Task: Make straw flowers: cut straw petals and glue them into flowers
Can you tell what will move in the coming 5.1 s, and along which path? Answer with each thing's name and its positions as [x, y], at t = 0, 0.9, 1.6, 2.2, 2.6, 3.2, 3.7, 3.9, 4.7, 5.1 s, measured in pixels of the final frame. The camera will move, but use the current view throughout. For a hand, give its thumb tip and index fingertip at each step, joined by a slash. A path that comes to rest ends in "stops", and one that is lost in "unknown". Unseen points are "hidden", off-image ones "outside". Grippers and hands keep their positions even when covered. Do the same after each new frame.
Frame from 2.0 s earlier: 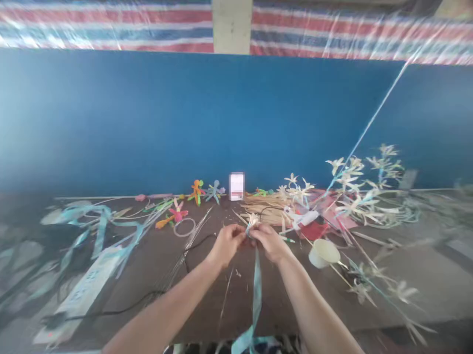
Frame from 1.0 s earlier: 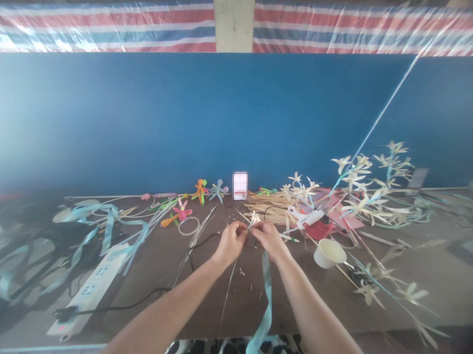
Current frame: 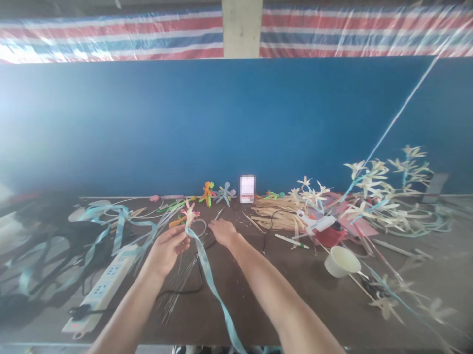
straw flower sprig on a wire stem: [189, 218] [196, 224] [198, 230] [203, 231] [202, 230] [224, 228] [244, 229] [244, 228] stops
light blue ribbon: [212, 285] [213, 290] [215, 289] [223, 298] [223, 300] [229, 311] [245, 306] [251, 308] stops
bunch of thin wire stems: [207, 231] [201, 188] hidden hidden hidden hidden hidden hidden hidden hidden
left hand: [187, 235]/[188, 228] [191, 241]/[193, 232] [197, 244]/[196, 236] [201, 247]/[200, 238] [201, 245]/[200, 236] [220, 243]/[222, 236] [241, 244]/[244, 236] [241, 242]/[242, 237] stops
right hand: [217, 231]/[211, 230] [233, 201]/[230, 200] unknown

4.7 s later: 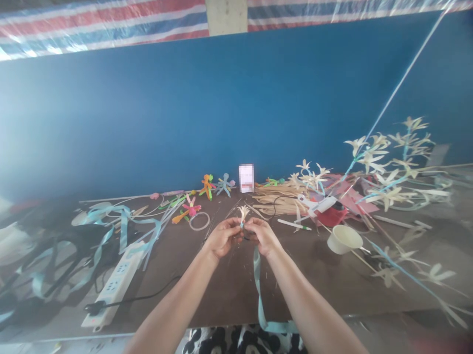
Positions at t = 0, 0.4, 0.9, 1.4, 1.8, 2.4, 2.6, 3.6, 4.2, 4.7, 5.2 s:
straw flower sprig on a wire stem: [244, 214] [244, 213] [244, 210] [244, 211] [245, 210] [248, 205] [248, 203] [243, 201] stops
light blue ribbon: [259, 290] [260, 290] [261, 289] [261, 289] [260, 289] [263, 286] [267, 285] [267, 282] stops
left hand: [242, 228]/[242, 222] [242, 228]/[243, 221] [242, 225]/[243, 218] [242, 223]/[242, 219] [241, 221]/[242, 215] [244, 218]/[247, 208] [243, 215]/[246, 207] [245, 214]/[244, 207] [245, 214]/[243, 208] stops
right hand: [245, 225]/[250, 228] [246, 224]/[251, 227] [246, 222]/[250, 225] [245, 223]/[244, 223] [244, 220]/[242, 222] [247, 213]/[247, 217] [247, 211]/[248, 215] [246, 210]/[250, 215] [244, 204]/[245, 205] stops

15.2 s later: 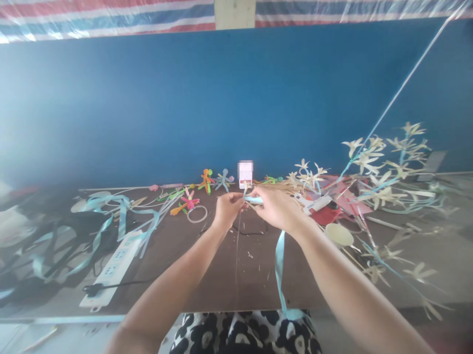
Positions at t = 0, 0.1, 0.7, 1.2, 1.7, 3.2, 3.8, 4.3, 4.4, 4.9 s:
straw flower sprig on a wire stem: [246, 193] [246, 193] [251, 195] [255, 198] [258, 198] [247, 192] stops
light blue ribbon: [279, 261] [281, 258] [290, 250] [284, 252] [277, 255] [259, 261] [261, 265] stops
left hand: [245, 200]/[245, 197] [245, 200]/[245, 197] [247, 205]/[246, 203] [250, 205]/[250, 203] [253, 208]/[253, 207] [245, 200]/[247, 196] [246, 204]/[245, 198] stops
right hand: [260, 205]/[252, 198] [262, 201]/[252, 197] [259, 187]/[263, 190] [260, 196]/[259, 198] [253, 194]/[254, 197] [250, 202]/[249, 202] stops

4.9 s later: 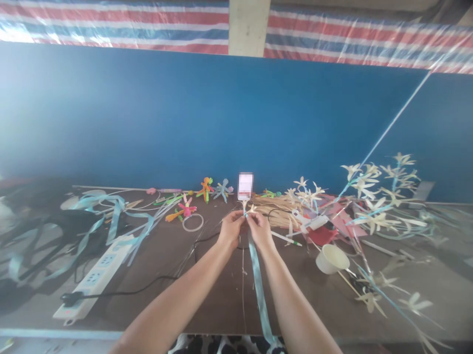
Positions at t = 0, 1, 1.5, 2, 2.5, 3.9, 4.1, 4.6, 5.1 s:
straw flower sprig on a wire stem: [247, 208] [247, 212] [246, 212] [246, 213] [247, 215] [243, 217] stops
light blue ribbon: [259, 285] [264, 289] [255, 282] [265, 288] [266, 289] [267, 290] [267, 290] [265, 291] [269, 293]
left hand: [248, 216]/[246, 213] [248, 220]/[245, 217] [248, 221]/[244, 217] [246, 221]/[244, 218] [247, 219]/[247, 221] [244, 221]/[243, 223] [243, 222]/[242, 224] [244, 223]/[243, 225] [244, 227]/[243, 228]
right hand: [249, 217]/[247, 217] [250, 221]/[247, 220] [249, 221]/[245, 221] [248, 223]/[246, 224] [247, 225]/[248, 227] [246, 225]/[244, 225] [244, 228]/[244, 227] stops

